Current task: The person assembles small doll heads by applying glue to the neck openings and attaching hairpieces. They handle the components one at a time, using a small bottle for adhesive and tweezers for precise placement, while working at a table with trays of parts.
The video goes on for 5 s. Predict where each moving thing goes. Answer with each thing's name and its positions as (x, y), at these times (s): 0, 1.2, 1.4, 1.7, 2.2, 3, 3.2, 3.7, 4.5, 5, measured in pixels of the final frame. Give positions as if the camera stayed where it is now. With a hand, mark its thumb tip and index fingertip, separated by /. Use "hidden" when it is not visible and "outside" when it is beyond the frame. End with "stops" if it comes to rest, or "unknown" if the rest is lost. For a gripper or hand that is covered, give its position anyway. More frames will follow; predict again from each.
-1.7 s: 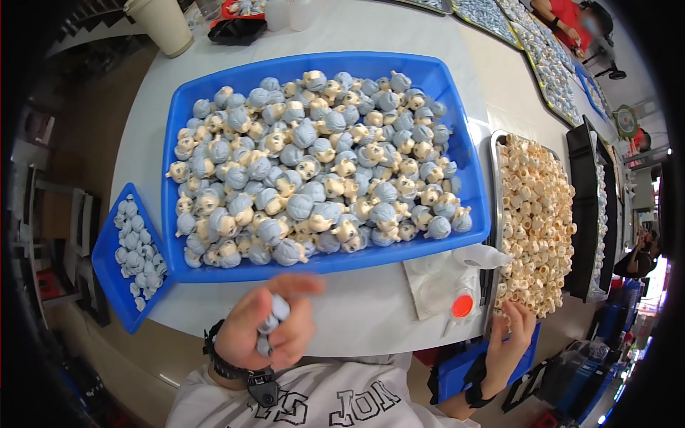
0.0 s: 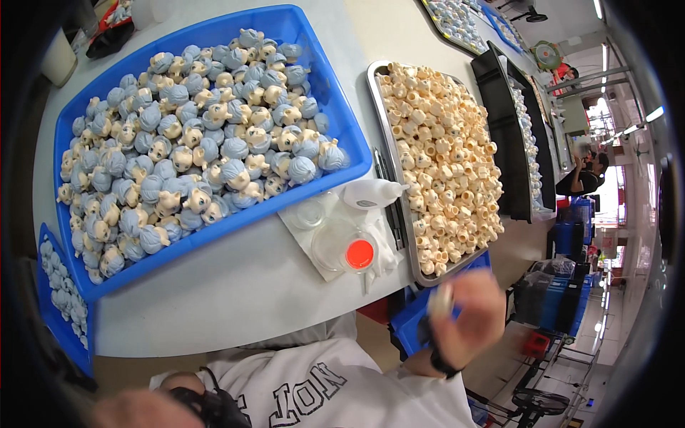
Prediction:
cream doll head: (440, 303) (380, 263) (376, 261) (376, 261) (340, 317) (303, 330) (320, 343) hidden hidden hidden
cream doll head: hidden hidden hidden hidden hidden hidden hidden hidden (433, 302) (304, 339)
light blue doll hairpiece: hidden (280, 300) (282, 310) (285, 311) (289, 311) (293, 329) (310, 344) hidden hidden hidden
light blue doll hairpiece: hidden hidden hidden hidden hidden hidden hidden (209, 277) (267, 298) (274, 333)
bunch of light blue hairpieces: hidden (251, 304) (252, 307) (255, 309) (254, 309) (258, 317) (274, 328) (209, 317) (244, 336) (253, 332)
right hand: (435, 306)/(448, 292) (384, 280)/(385, 248) (379, 279)/(380, 247) (378, 278)/(380, 251) (342, 321)/(347, 304) (284, 349)/(291, 305) (296, 364)/(305, 318) (458, 257)/(480, 235) (420, 306)/(428, 290) (284, 351)/(307, 338)

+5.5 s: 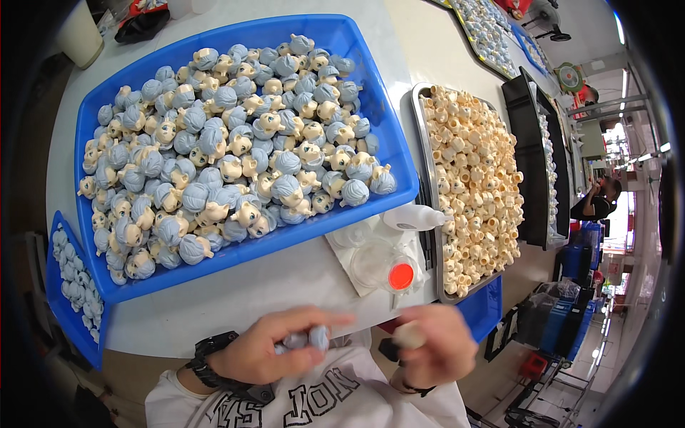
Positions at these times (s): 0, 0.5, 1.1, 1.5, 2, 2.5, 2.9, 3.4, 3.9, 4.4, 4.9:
cream doll head: (408, 336) (410, 279) (404, 310) (336, 345) (331, 341) (336, 362) (296, 330) (238, 221) hidden hidden hidden
light blue doll hairpiece: (318, 338) (318, 326) (321, 331) (325, 339) (321, 345) (329, 369) (290, 339) (237, 233) hidden hidden hidden
light blue doll hairpiece: hidden hidden hidden hidden hidden hidden hidden hidden hidden (269, 302) (280, 314)
bunch of light blue hairpieces: (292, 341) (283, 327) (280, 325) (281, 330) (281, 333) (245, 390) (220, 394) (187, 397) (156, 397) (256, 332) (260, 340)
left hand: (322, 354)/(345, 320) (315, 340)/(326, 311) (312, 344)/(320, 310) (318, 350)/(329, 324) (310, 329)/(319, 290) (278, 394)/(287, 378) unknown
right hand: (387, 342)/(414, 319) (397, 289)/(422, 270) (380, 322)/(411, 302) (328, 364)/(347, 335) (308, 355)/(326, 321) (316, 374)/(331, 346) (281, 345)/(291, 320) (246, 263)/(253, 200) (475, 298)/(486, 282) (471, 258)/(483, 246) (407, 351)/(417, 334)

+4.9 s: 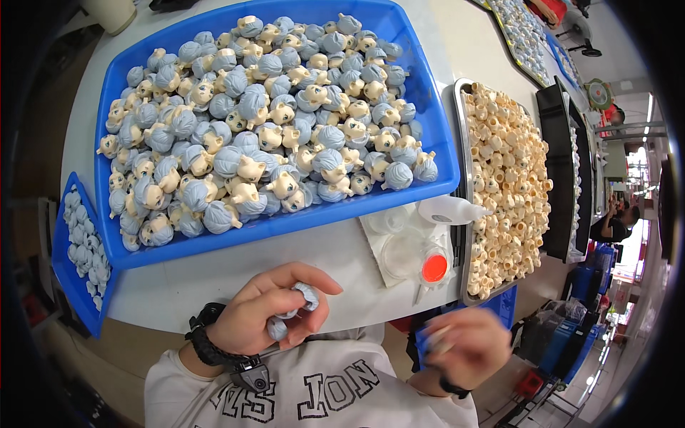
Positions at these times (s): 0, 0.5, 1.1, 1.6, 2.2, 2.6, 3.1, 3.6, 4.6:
cream doll head: (439, 340) (346, 331) (345, 334) (422, 348) (450, 264) (445, 266) (446, 274) (346, 341) (351, 335)
light blue doll hairpiece: (305, 296) (319, 312) (336, 320) (335, 332) (324, 314) (321, 314) (323, 317) (326, 326) (340, 329)
bunch of light blue hairpieces: (279, 322) (285, 323) (292, 324) (287, 327) (281, 315) (281, 313) (281, 313) (286, 317) (298, 326)
left hand: (294, 299)/(334, 289) (316, 305)/(345, 291) (328, 346)/(345, 308) (319, 348)/(332, 314) (320, 336)/(331, 302) (318, 339)/(323, 290) (320, 341)/(325, 300) (325, 351)/(330, 306) (339, 345)/(338, 313)
right hand: (428, 347)/(443, 330) (333, 346)/(346, 315) (330, 344)/(343, 326) (388, 363)/(419, 350) (435, 289)/(459, 266) (431, 289)/(453, 267) (426, 294)/(454, 280) (339, 357)/(363, 333) (333, 339)/(350, 319)

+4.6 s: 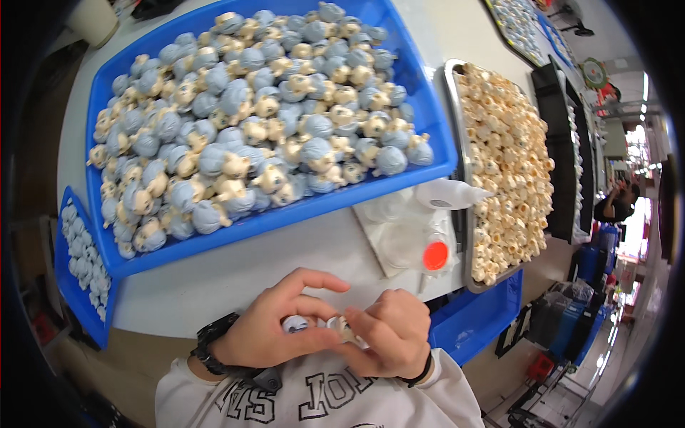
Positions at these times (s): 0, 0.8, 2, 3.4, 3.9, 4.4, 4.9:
cream doll head: (349, 333) (228, 178) hidden hidden hidden hidden hidden
light blue doll hairpiece: (336, 326) (224, 160) hidden hidden hidden hidden hidden
bunch of light blue hairpieces: (296, 324) (242, 297) (268, 313) (267, 312) (269, 312) (272, 311) (291, 336)
metal tweezers: hidden (459, 206) (459, 206) (469, 220) (464, 227) (472, 223) (318, 346)
left hand: (339, 343)/(338, 308) (181, 245)/(271, 198) (240, 330)/(288, 298) (250, 332)/(289, 296) (254, 332)/(291, 297) (253, 334)/(293, 297) (326, 366)/(336, 340)
right hand: (334, 336)/(349, 315) (469, 270)/(478, 260) (459, 240)/(462, 237) (476, 245)/(478, 245) (468, 240)/(472, 240) (471, 249)/(474, 249) (346, 374)/(349, 367)

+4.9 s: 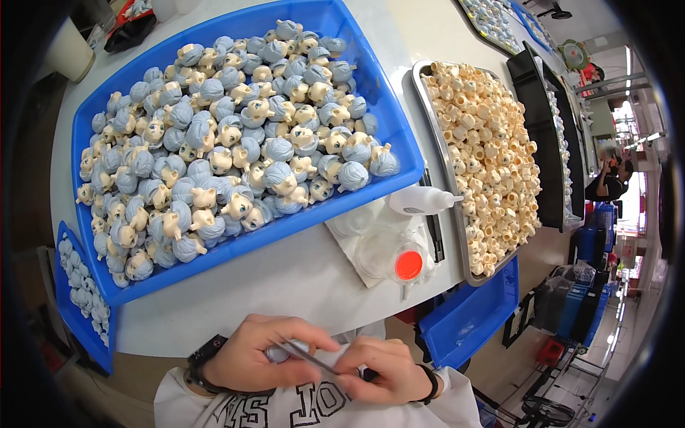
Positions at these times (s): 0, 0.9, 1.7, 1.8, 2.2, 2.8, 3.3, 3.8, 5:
bunch of light blue hairpieces: (285, 351) (284, 345) (291, 344) (292, 346) (290, 341) (288, 338) (287, 337) hidden (286, 335)
metal tweezers: (311, 358) (296, 332) (418, 284) (416, 285) (407, 280) (410, 282) (408, 284) (407, 284) (402, 288)
left hand: (320, 378)/(329, 352) (309, 356)/(316, 366) (317, 354)/(334, 350) (316, 355)/(333, 350) (308, 355)/(328, 347) (308, 348)/(324, 344) (309, 345)/(323, 343) unknown
right hand: (345, 383)/(347, 376) (323, 371)/(306, 373) (410, 293)/(424, 289) (406, 291)/(420, 287) (406, 289)/(422, 283) (405, 291)/(423, 284) (400, 292)/(420, 287) (400, 291)/(410, 285) (392, 292)/(404, 288)

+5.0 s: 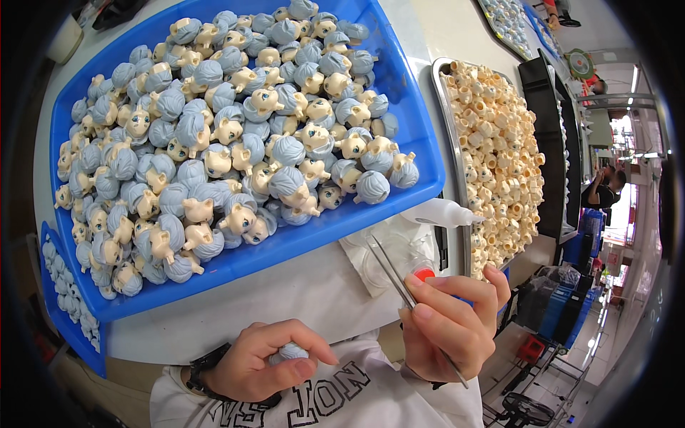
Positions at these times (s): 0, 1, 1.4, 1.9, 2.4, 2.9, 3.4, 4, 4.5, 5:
metal tweezers: (417, 310) (412, 313) (414, 312) (418, 310) (420, 304) (426, 304) (422, 300) (428, 306) stops
right hand: (402, 309)/(418, 308) (396, 311)/(414, 309) (400, 307)/(414, 309) (405, 303)/(419, 308) (397, 302)/(421, 299) (407, 300)/(424, 300) (407, 295)/(419, 295) (411, 302)/(427, 302) (416, 301)/(429, 302) (416, 298)/(435, 297)

